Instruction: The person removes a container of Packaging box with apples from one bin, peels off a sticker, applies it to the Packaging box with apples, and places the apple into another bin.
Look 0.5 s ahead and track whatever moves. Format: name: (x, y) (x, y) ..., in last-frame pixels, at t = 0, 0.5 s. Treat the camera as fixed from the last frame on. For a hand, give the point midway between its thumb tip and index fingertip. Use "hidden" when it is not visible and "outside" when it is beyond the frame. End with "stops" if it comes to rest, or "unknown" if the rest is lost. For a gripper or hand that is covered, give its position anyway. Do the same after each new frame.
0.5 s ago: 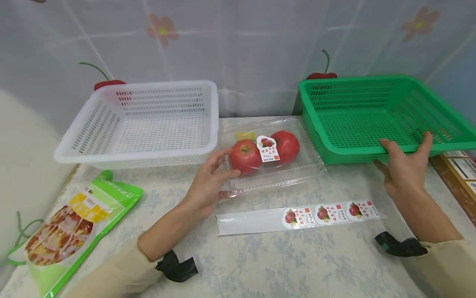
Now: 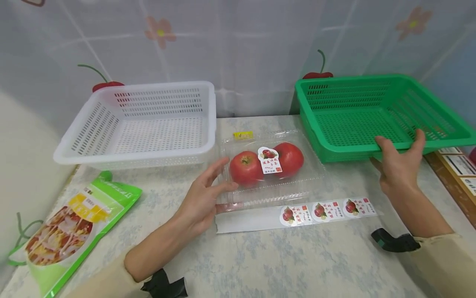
clear plastic box of red apples: (270, 168) (280, 174)

